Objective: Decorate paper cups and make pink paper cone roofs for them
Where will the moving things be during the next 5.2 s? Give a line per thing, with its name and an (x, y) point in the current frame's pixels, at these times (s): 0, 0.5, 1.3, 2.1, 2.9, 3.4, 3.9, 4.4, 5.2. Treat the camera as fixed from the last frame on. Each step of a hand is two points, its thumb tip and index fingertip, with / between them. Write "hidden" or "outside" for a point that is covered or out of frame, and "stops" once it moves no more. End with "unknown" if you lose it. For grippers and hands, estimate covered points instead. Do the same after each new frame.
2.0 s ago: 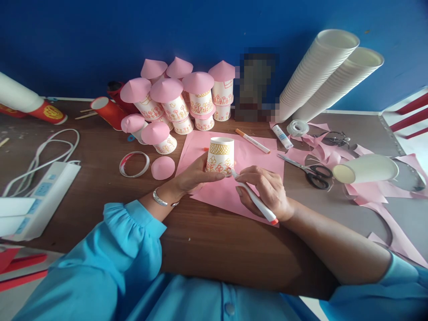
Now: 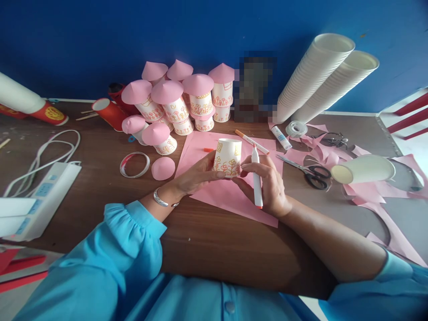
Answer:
white marker with orange-red end: (257, 177) (258, 195) (254, 201) stops
right hand: (236, 179)/(241, 167) (242, 202)/(231, 174) (237, 189)/(235, 186) stops

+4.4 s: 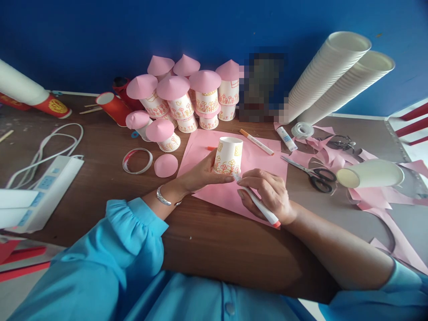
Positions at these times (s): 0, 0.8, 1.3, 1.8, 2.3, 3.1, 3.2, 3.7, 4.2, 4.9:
left hand: (237, 180)/(236, 157) (237, 180)/(237, 157) (236, 178)/(235, 159) (231, 174)/(236, 157) (234, 175)/(235, 158) (232, 175)/(235, 164) (232, 175)/(235, 164) (232, 176)/(237, 162) (233, 176)/(236, 165) (234, 179)/(236, 166)

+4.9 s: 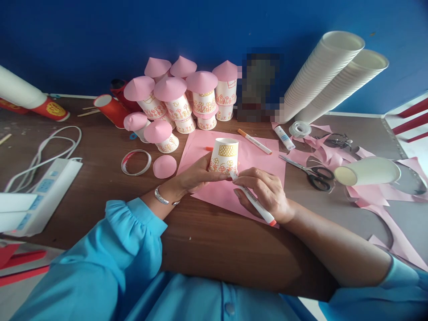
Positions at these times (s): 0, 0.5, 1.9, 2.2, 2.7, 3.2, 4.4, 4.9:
white marker with orange-red end: (255, 202) (258, 202) (257, 199) (256, 200) (256, 197) (255, 201) (255, 200) (258, 193)
right hand: (237, 187)/(235, 185) (239, 189)/(235, 184) (239, 187)/(236, 183) (238, 187)/(235, 183) (238, 185)/(235, 180) (237, 188)/(233, 183) (238, 187)/(234, 184) (241, 190)/(242, 171)

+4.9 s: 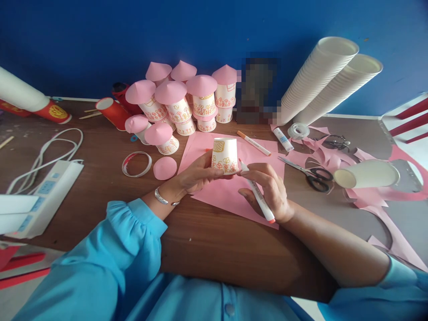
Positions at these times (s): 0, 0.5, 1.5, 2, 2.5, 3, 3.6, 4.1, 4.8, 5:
white paper cup with drawn flowers: (225, 155) (223, 156) (224, 154) (224, 154) (224, 155) (228, 159) (233, 159) stops
white marker with orange-red end: (257, 193) (253, 199) (257, 192) (259, 189) (263, 180) (262, 165) stops
left hand: (226, 173)/(233, 159) (232, 179)/(233, 164) (228, 174)/(232, 160) (225, 169)/(231, 156) (228, 173)/(230, 153) (221, 174)/(236, 164) (224, 171)/(233, 156) (227, 174)/(230, 153) (226, 173)/(234, 157) (222, 170)/(236, 160)
right hand: (240, 191)/(241, 172) (235, 194)/(234, 179) (238, 190)/(241, 171) (243, 188)/(242, 170) (248, 176)/(244, 164) (232, 184)/(250, 146) (232, 181)/(249, 146) stops

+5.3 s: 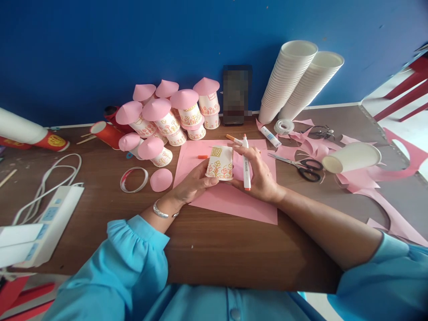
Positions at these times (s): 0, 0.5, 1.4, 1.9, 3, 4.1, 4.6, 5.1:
white marker with orange-red end: (246, 164) (246, 165) (245, 164) (243, 164) (239, 163) (249, 151) (279, 137) (269, 146)
left hand: (219, 180)/(227, 163) (215, 180)/(228, 163) (221, 181)/(219, 154) (228, 181)/(220, 155) (221, 173)/(211, 151) (228, 181)/(221, 165) (230, 180)/(224, 175) (230, 188)/(220, 163)
right hand: (224, 181)/(231, 148) (225, 184)/(231, 149) (224, 183)/(230, 149) (231, 172)/(227, 153) (240, 171)/(226, 155) (249, 154)/(240, 145) (282, 135)/(271, 124) (272, 146)/(259, 141)

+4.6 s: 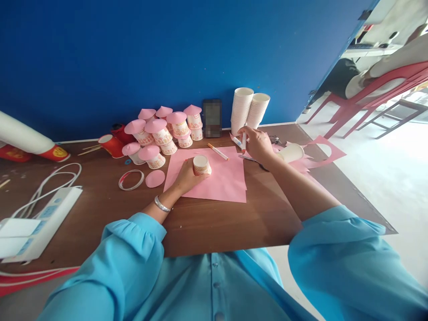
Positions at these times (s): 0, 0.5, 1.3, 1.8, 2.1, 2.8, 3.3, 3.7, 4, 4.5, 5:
white marker with orange-red end: (243, 143) (240, 150) (230, 138) (227, 143) (226, 145) (225, 145) (220, 147) (215, 146) (215, 140) (221, 153) (221, 150)
orange-red marker cap: hidden hidden (191, 160) (205, 146) (205, 149) (202, 150) (203, 150) (200, 148) (201, 139) (211, 145) (211, 147)
left hand: (211, 173)/(206, 170) (211, 180)/(203, 161) (191, 161)/(192, 162) (208, 150)/(206, 149) (208, 153)/(206, 151) (206, 151)/(204, 151) (207, 150)/(204, 152) (203, 149)/(201, 149) (201, 143)/(201, 139) (160, 172)/(161, 167) (162, 182)/(161, 172)
right hand: (245, 141)/(237, 134) (241, 150)/(233, 147) (222, 134)/(218, 137) (216, 142)/(218, 145) (216, 144)/(217, 147) (217, 142)/(219, 148) (212, 145)/(213, 149) (216, 141)/(217, 145) (220, 141)/(220, 143) (219, 154)/(221, 154) (226, 152)/(226, 152)

